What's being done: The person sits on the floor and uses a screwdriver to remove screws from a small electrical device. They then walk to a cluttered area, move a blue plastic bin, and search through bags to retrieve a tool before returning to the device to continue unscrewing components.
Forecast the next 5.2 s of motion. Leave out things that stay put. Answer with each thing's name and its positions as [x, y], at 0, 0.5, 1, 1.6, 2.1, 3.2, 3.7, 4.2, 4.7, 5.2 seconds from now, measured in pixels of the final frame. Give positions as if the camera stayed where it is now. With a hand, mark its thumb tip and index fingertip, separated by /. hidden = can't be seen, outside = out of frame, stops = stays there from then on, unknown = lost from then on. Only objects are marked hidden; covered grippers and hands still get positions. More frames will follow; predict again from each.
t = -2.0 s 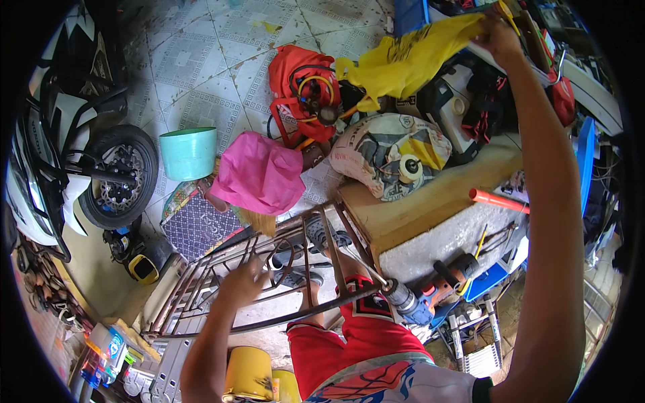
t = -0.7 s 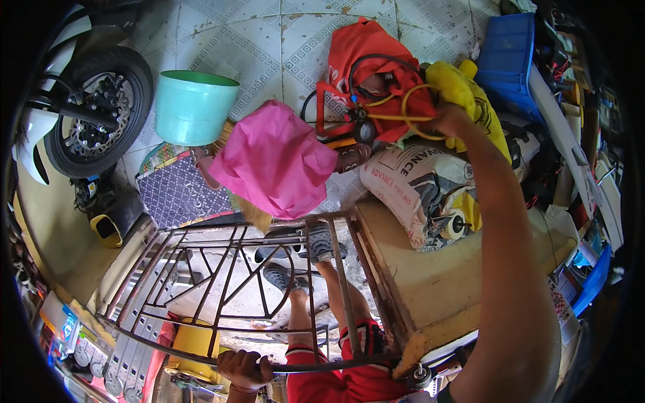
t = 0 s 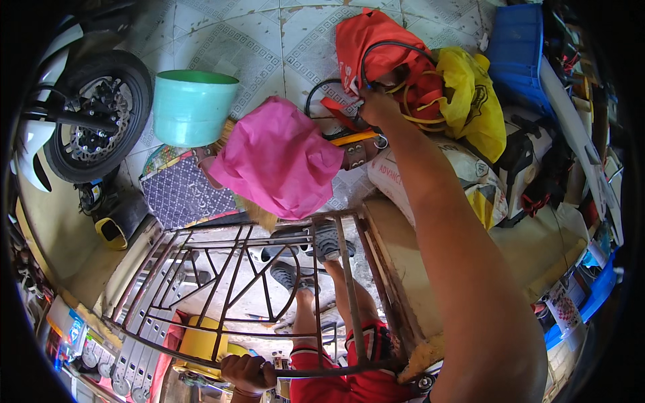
red tote bag: [381, 56] [381, 56] [387, 64] [370, 53] [389, 67] [349, 139] [367, 109] [346, 88] stops
pressure gauge with black hose: [377, 133] [473, 94] [448, 102] [448, 102] [448, 102] [448, 102] [448, 102] [448, 102] [448, 102] hidden
red and black folding hex key set: hidden hidden hidden hidden hidden hidden hidden [418, 127] [445, 227] outside
left hand: [265, 361]/[261, 365] [266, 361]/[261, 367] [264, 363]/[261, 368] [265, 359]/[261, 364] [268, 352]/[263, 355] [355, 181]/[361, 173] [296, 125]/[314, 115] [333, 207]/[318, 187] [256, 352]/[247, 327] outside
right hand: [364, 109]/[364, 84] [464, 99]/[469, 84] [318, 77]/[332, 52] [310, 74]/[315, 36] [416, 82]/[412, 77] [331, 177]/[328, 171] [376, 103]/[372, 82] [429, 136]/[422, 119] [447, 253]/[411, 199] outside

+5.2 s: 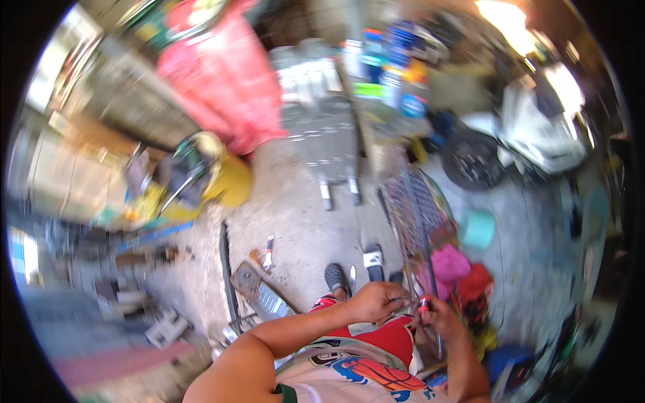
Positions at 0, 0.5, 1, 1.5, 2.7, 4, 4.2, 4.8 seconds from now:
red and black folding hex key set: [424, 307] [289, 287] [226, 250] [180, 233] [156, 253] [186, 252] [186, 250] [182, 247]
left hand: [405, 307]/[408, 300] [273, 300]/[275, 292] [220, 269]/[221, 264] [225, 320]/[230, 323] [135, 308]/[138, 309] [167, 265]/[163, 260] [169, 260]/[165, 255] [171, 259]/[170, 259]
right hand: [422, 314]/[417, 307] [295, 296]/[300, 282] [231, 260]/[233, 257] [180, 243]/[181, 242] [153, 254]/[156, 252] [184, 254]/[187, 252] [184, 251]/[187, 249] [183, 251]/[180, 249]

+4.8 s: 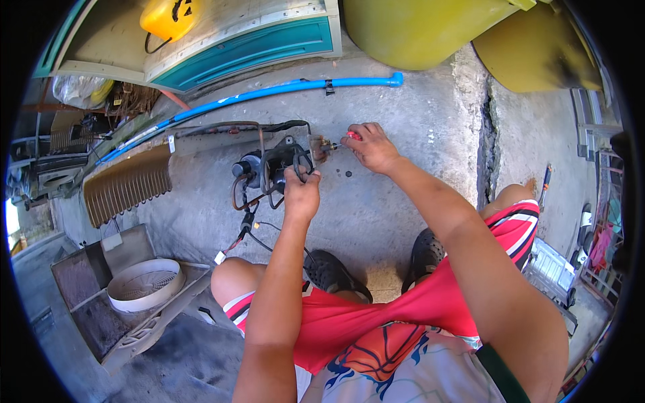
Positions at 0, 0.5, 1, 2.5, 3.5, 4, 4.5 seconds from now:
red and black folding hex key set: [354, 136] [350, 138] [347, 138] [348, 165] [338, 149] [344, 166] [343, 171]
left hand: [315, 173]/[302, 172] [316, 179]/[298, 169] [316, 183]/[296, 170] [328, 184]/[308, 171] [326, 183]/[302, 169] stops
right hand: [355, 149]/[344, 140] [348, 153]/[338, 144] [344, 152]/[344, 146] [377, 123]/[369, 135] [357, 116]/[355, 115] [340, 133]/[352, 119] [338, 139]/[347, 147]

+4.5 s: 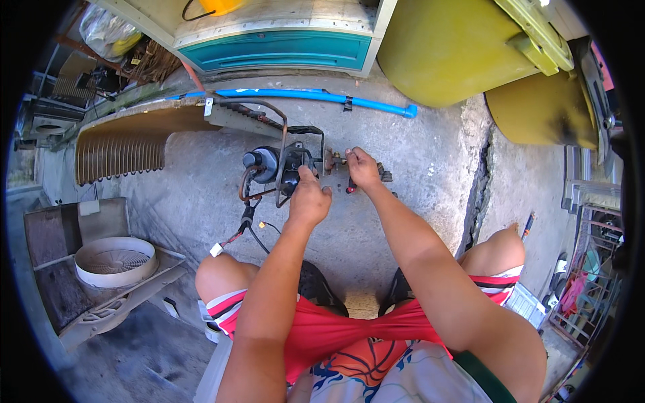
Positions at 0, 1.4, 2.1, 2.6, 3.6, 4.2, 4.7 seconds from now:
red and black folding hex key set: [352, 181] [358, 182] [366, 191] [366, 191] [371, 180] [368, 176] [361, 161]
right hand: [346, 152]/[351, 161] [337, 149]/[337, 161] [340, 155]/[338, 158] [343, 158]/[340, 158] [349, 194]/[354, 183] [347, 154]/[346, 158] [350, 163]/[346, 155]

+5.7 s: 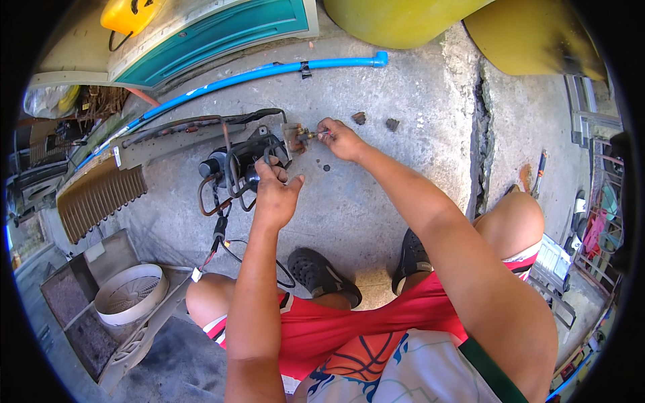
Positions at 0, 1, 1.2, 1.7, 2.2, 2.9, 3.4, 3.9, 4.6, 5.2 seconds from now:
red and black folding hex key set: [324, 135] [322, 119] [326, 130] [333, 144] [332, 145] [332, 153] [334, 150] [340, 176] [337, 182] [361, 189]
left hand: [299, 179]/[274, 163] [301, 180]/[276, 162] [296, 171]/[281, 166] [257, 149]/[265, 166] [254, 149]/[264, 168] [252, 149]/[261, 168] [256, 150]/[267, 168] [254, 155]/[262, 175] [265, 159]/[278, 178] [270, 158]/[284, 172]
right hand: [320, 137]/[320, 129] [316, 90]/[321, 87] [313, 107]/[317, 103] [327, 133]/[336, 121] [310, 114]/[324, 99] [322, 128]/[338, 113] [308, 117]/[321, 100] [328, 148]/[337, 137] [324, 150]/[326, 157] [344, 160]/[343, 160]

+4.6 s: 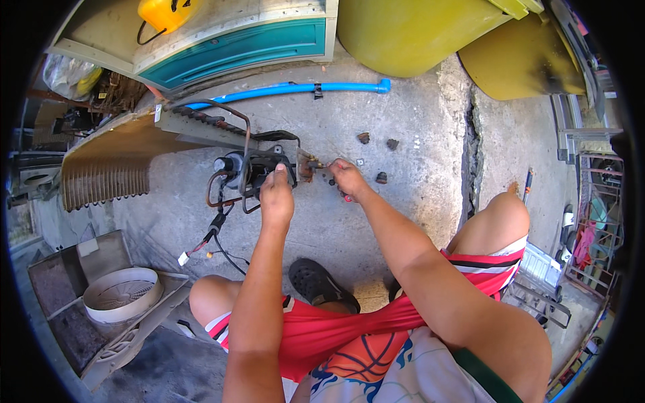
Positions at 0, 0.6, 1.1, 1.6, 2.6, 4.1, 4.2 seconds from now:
red and black folding hex key set: [345, 189] [367, 196] [357, 209] stops
small brass valve cap: hidden hidden [358, 179] [334, 153] [322, 161] stops
left hand: [279, 166]/[289, 185] [283, 165]/[294, 180] [293, 174]/[292, 181] stops
right hand: [329, 165]/[330, 173] [346, 176]/[345, 176] [354, 181]/[361, 173] [331, 154]/[330, 152] [322, 162]/[320, 166] [326, 156]/[328, 172] [326, 157]/[325, 171]

